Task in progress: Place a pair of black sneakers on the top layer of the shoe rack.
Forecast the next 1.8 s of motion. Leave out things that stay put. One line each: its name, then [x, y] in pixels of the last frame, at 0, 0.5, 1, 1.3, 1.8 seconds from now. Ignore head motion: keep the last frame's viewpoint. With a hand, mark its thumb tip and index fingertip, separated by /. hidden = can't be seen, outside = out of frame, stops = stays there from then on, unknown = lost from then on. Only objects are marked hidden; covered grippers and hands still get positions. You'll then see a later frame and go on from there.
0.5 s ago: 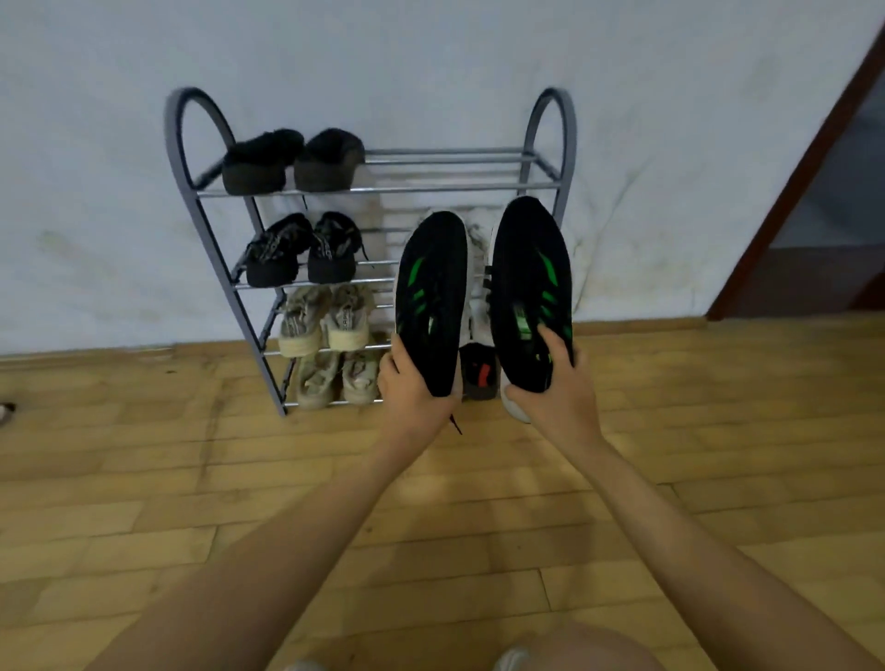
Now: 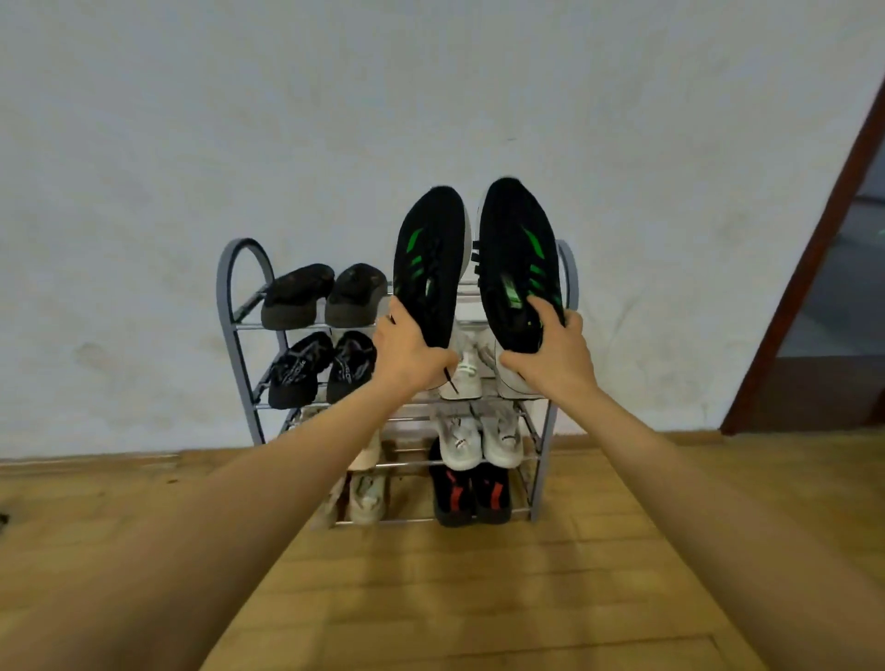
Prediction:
black sneaker with green stripes: [430, 267] [423, 260] [436, 280] [434, 281] [446, 283]
black sneaker with green stripes: [519, 270] [498, 255] [488, 280] stops
left hand: [457, 359]/[395, 298] [458, 291]/[412, 285] [462, 296]/[439, 301] [462, 297]/[435, 297] [483, 300]/[439, 279]
right hand: [499, 350]/[530, 294] [483, 289]/[500, 263] [477, 299]/[492, 294] [481, 293]/[496, 291] [480, 286]/[506, 280]

